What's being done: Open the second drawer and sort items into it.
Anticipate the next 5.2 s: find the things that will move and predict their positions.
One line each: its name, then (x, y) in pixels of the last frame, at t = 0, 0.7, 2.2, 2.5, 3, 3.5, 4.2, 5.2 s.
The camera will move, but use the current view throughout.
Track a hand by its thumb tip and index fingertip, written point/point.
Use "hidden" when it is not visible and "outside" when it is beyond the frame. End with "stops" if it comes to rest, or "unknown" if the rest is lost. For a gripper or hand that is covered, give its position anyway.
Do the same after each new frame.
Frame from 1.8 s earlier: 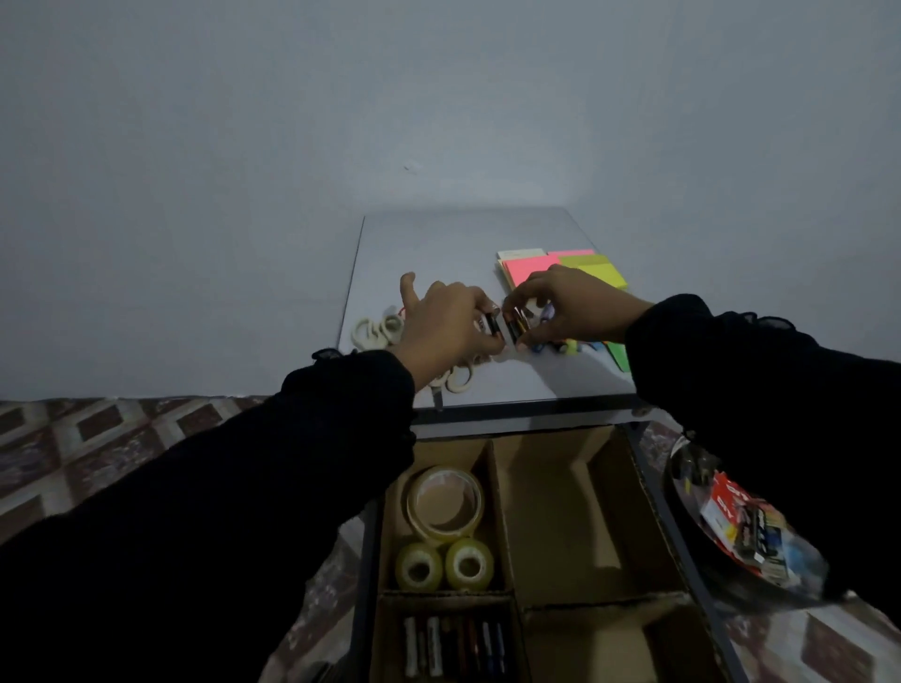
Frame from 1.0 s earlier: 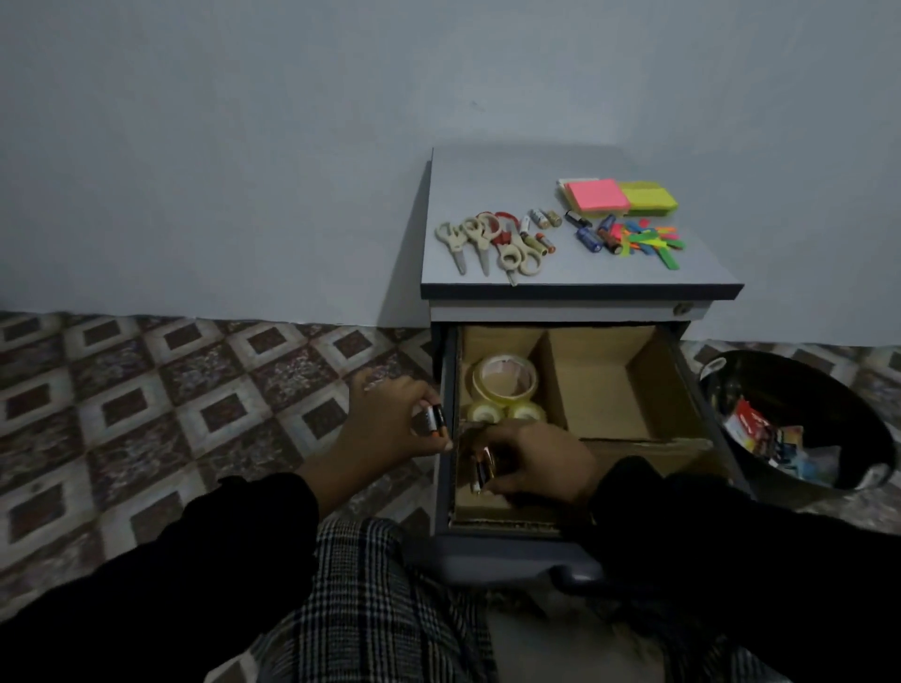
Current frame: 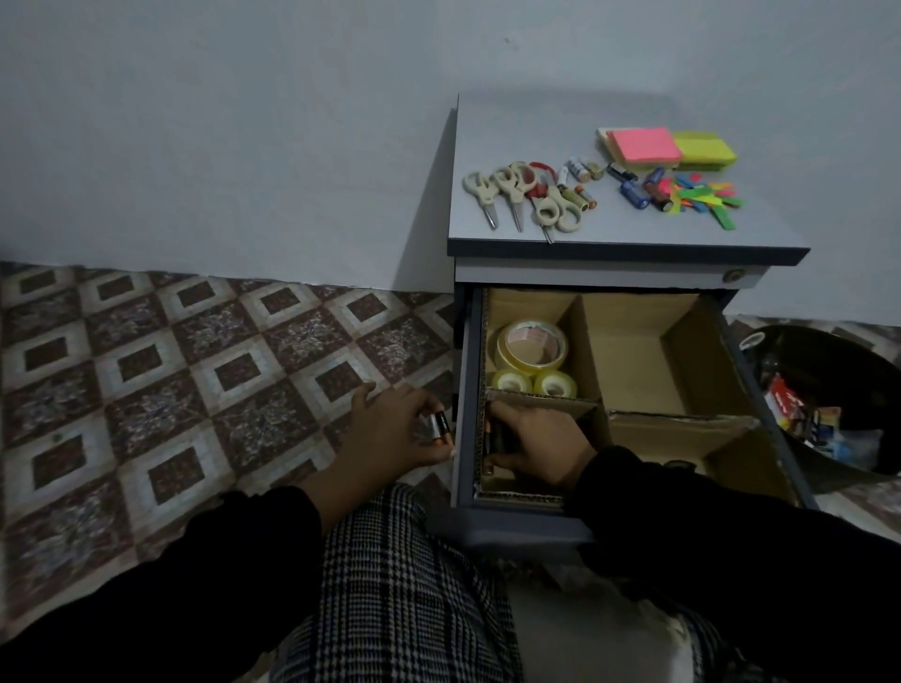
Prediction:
bunch of black and copper batteries: (497, 438) (496, 456) hidden hidden hidden hidden hidden hidden
black battery with copper end: (443, 425) (449, 426) (447, 412) (447, 410) (449, 409) (450, 409) (449, 406) (459, 401)
silver battery with orange end: (435, 427) (440, 428) (439, 413) (439, 411) (441, 410) (442, 411) (441, 407) (451, 402)
left hand: (462, 445)/(439, 408) (466, 447)/(443, 410) (467, 433)/(445, 397) (464, 428)/(446, 392) (472, 428)/(447, 390) (466, 427)/(444, 392) (466, 425)/(444, 388) (474, 421)/(457, 385)
right hand: (485, 454)/(484, 406) (498, 480)/(500, 436) (520, 482)/(502, 474) (522, 481)/(502, 473) (492, 473)/(482, 424) (482, 464)/(482, 416) (525, 473)/(514, 480) (517, 473)/(498, 467)

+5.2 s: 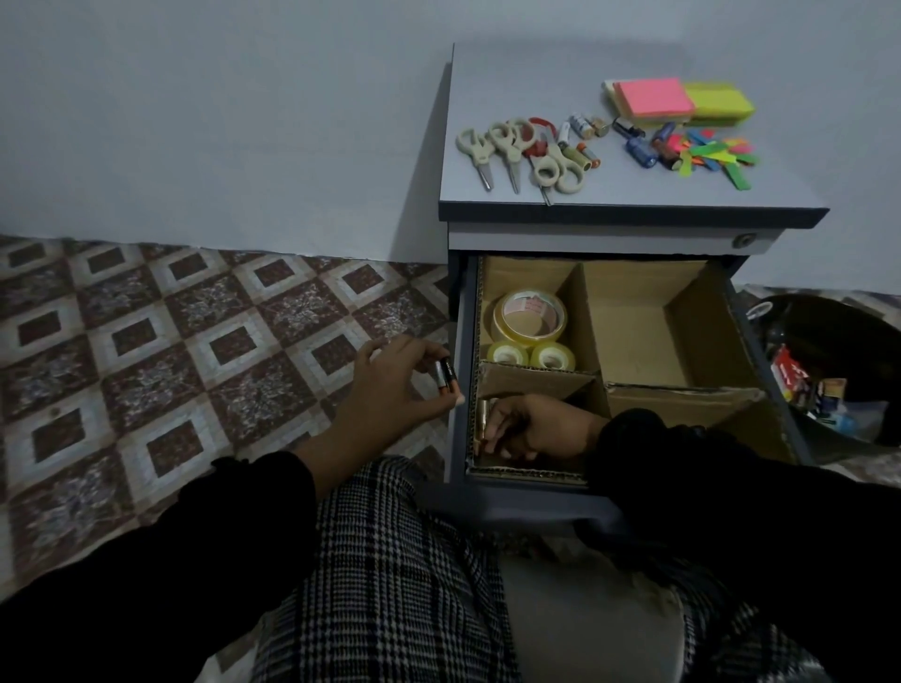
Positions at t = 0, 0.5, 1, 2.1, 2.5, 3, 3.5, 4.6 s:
black battery with copper end: (449, 373) (502, 398) (498, 438) hidden hidden hidden hidden hidden
silver battery with orange end: (441, 375) (491, 398) (449, 388) (502, 420) (500, 446) (516, 449) hidden hidden
left hand: (464, 394)/(448, 357) (505, 424)/(499, 373) (473, 410)/(458, 367) (516, 426)/(502, 369) (469, 393)/(465, 369) (479, 398)/(478, 375) stops
right hand: (510, 447)/(491, 441) (498, 389)/(503, 384) (493, 439)/(493, 430) (499, 423)/(497, 409) (503, 436)/(489, 442) (514, 431)/(501, 440) (522, 433)/(513, 440) (525, 446)/(506, 457)

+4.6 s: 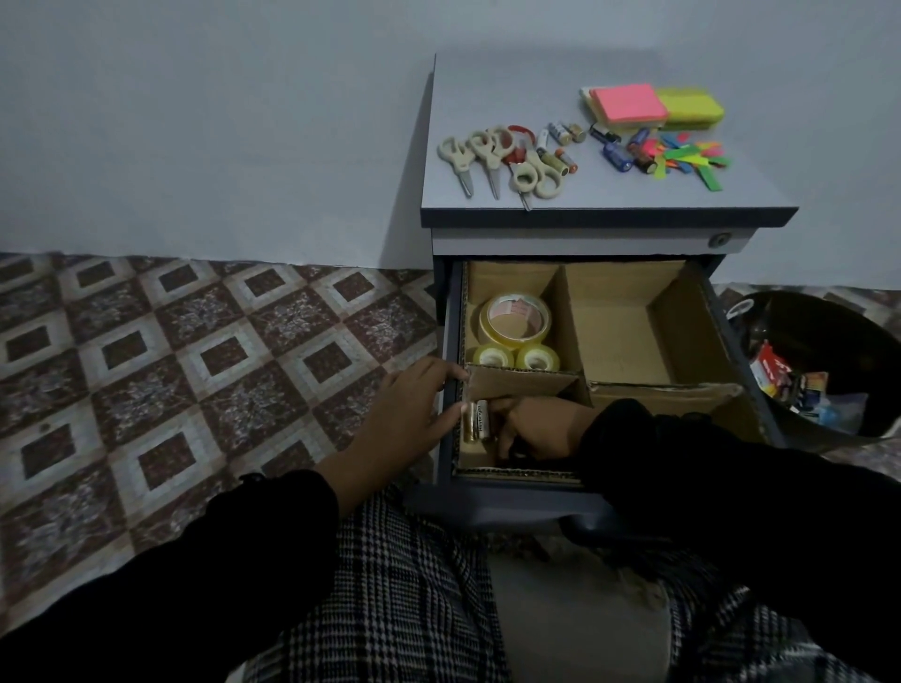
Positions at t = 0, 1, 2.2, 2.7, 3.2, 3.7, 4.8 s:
blue batteries: (618, 156) (618, 156) (618, 156) (611, 153) (601, 144) (538, 355) (468, 423)
white printed battery: (559, 134) (559, 134) (559, 134) (556, 113) (546, 140) (475, 329) (413, 418)
gold and white battery: (574, 132) (574, 132) (572, 132) (570, 108) (565, 133) (493, 330) (428, 420)
left hand: (465, 401)/(464, 381) (539, 223)/(530, 195) (590, 140)/(561, 118) (588, 115)/(561, 99) (577, 150)/(567, 108) (512, 356)/(497, 300) (438, 451)/(426, 388)
right hand: (513, 447)/(494, 458) (597, 222)/(587, 205) (629, 171)/(599, 135) (614, 170)/(587, 140) (600, 171)/(580, 128) (543, 372)/(520, 322) (473, 433)/(466, 384)

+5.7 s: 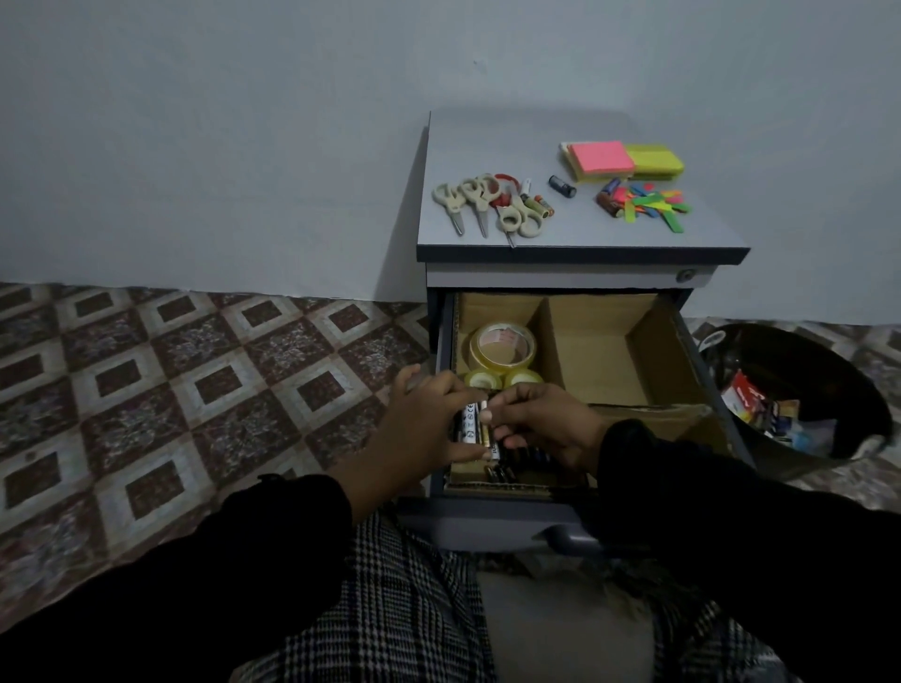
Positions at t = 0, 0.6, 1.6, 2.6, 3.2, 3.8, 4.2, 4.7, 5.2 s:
white printed battery: (470, 424) (420, 402) (483, 435) (481, 463) hidden hidden hidden hidden hidden
gold and white battery: (486, 427) (466, 465) hidden hidden hidden hidden hidden hidden hidden
left hand: (483, 457)/(480, 396) (446, 428)/(430, 372) (498, 458)/(478, 380) (470, 465)/(456, 390) (453, 430)/(457, 391) (454, 431)/(456, 393) (456, 427)/(455, 395) (516, 295)/(505, 277) (548, 190)/(534, 166)
right hand: (480, 416)/(487, 410) (465, 474)/(471, 464) (482, 427)/(488, 416) (488, 463)/(480, 463) (508, 446)/(504, 443) (497, 461)/(484, 449) (504, 447)/(497, 432) (553, 284)/(552, 269) (625, 184)/(611, 178)

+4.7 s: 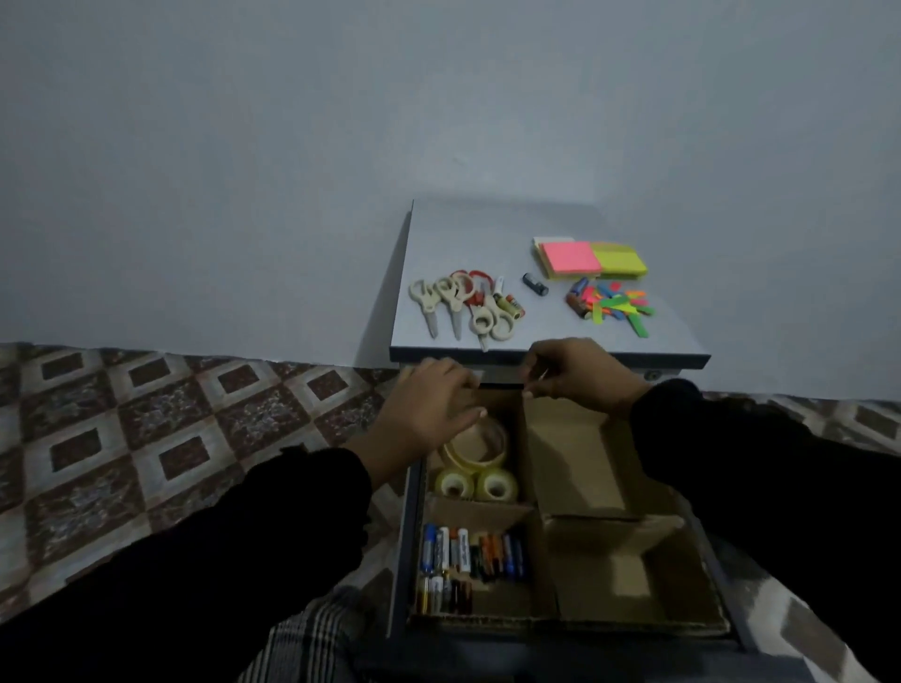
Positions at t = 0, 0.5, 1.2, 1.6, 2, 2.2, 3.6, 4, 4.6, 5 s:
black battery with white label: (535, 284) (535, 284) (536, 283) (534, 287) (537, 289) (531, 292) (526, 288) (526, 287) (531, 282) (514, 342)
plain white battery: (498, 286) hidden hidden hidden hidden hidden (516, 285) (516, 285) (521, 280) (501, 341)
orange and black battery: (577, 306) (577, 306) (575, 303) (561, 293) (547, 293) (547, 293) (537, 288) (536, 288) (547, 281) (538, 332)
dark blue battery: (579, 287) hidden hidden hidden (566, 287) (552, 285) (546, 284) (544, 286) (554, 278) (549, 330)
left hand: (487, 404)/(476, 382) (519, 294)/(506, 269) (547, 290)/(537, 266) (549, 290)/(537, 277) (549, 303)/(541, 273) (530, 277)/(527, 257) (538, 302)/(526, 274) (536, 301)/(525, 275) (545, 296)/(527, 269) (526, 362)/(519, 317)
right hand: (522, 394)/(521, 378) (591, 291)/(578, 284) (576, 296)/(575, 290) (568, 281)/(572, 278) (571, 289)/(565, 282) (562, 292)/(553, 274) (542, 306)/(534, 269) (542, 303)/(534, 267) (543, 298)/(543, 270) (535, 356)/(533, 317)

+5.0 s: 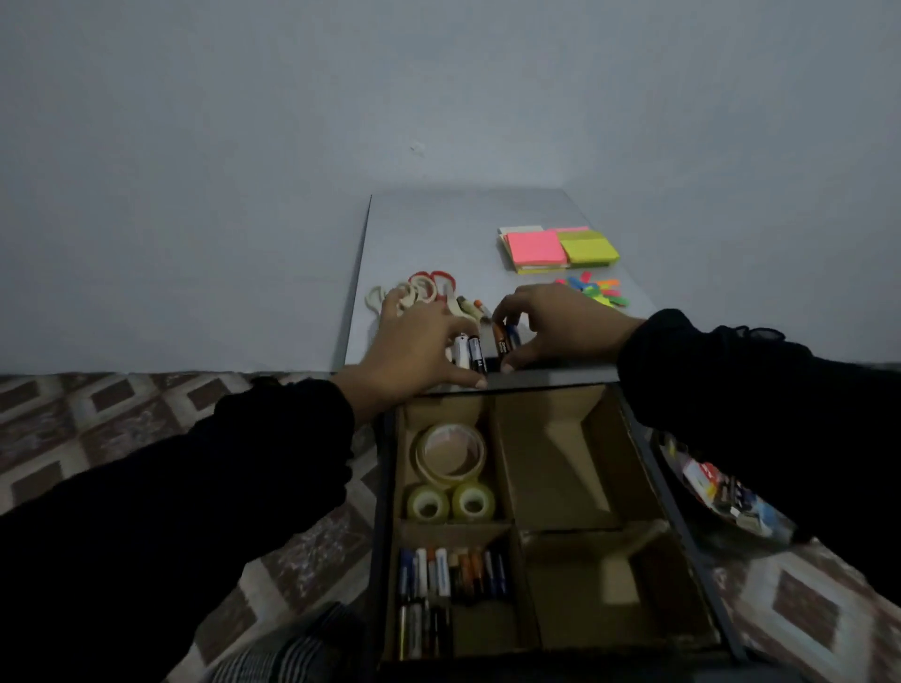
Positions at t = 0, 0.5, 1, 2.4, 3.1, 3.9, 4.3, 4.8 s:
black battery with white label: (476, 353) (401, 515) (387, 564) (374, 565) (438, 586) hidden hidden hidden
plain white battery: (462, 353) (387, 509) (375, 557) (362, 558) (425, 579) (475, 602) (482, 598) (492, 617)
orange and black battery: (501, 341) (450, 536) (437, 585) (442, 596) hidden hidden hidden hidden
dark blue battery: (512, 338) (461, 530) (450, 581) hidden hidden hidden hidden hidden
left hand: (490, 375)/(481, 325) (410, 557)/(397, 491) (400, 594)/(396, 517) (387, 596)/(379, 520) (447, 612)/(445, 528) (489, 615)/(486, 576) (499, 624)/(485, 576) (456, 592)/(459, 575)
right hand: (499, 367)/(496, 323) (446, 568)/(436, 501) (440, 621)/(435, 552) (450, 615)/(436, 559) (468, 532)/(462, 533) (485, 513)/(483, 498) stops

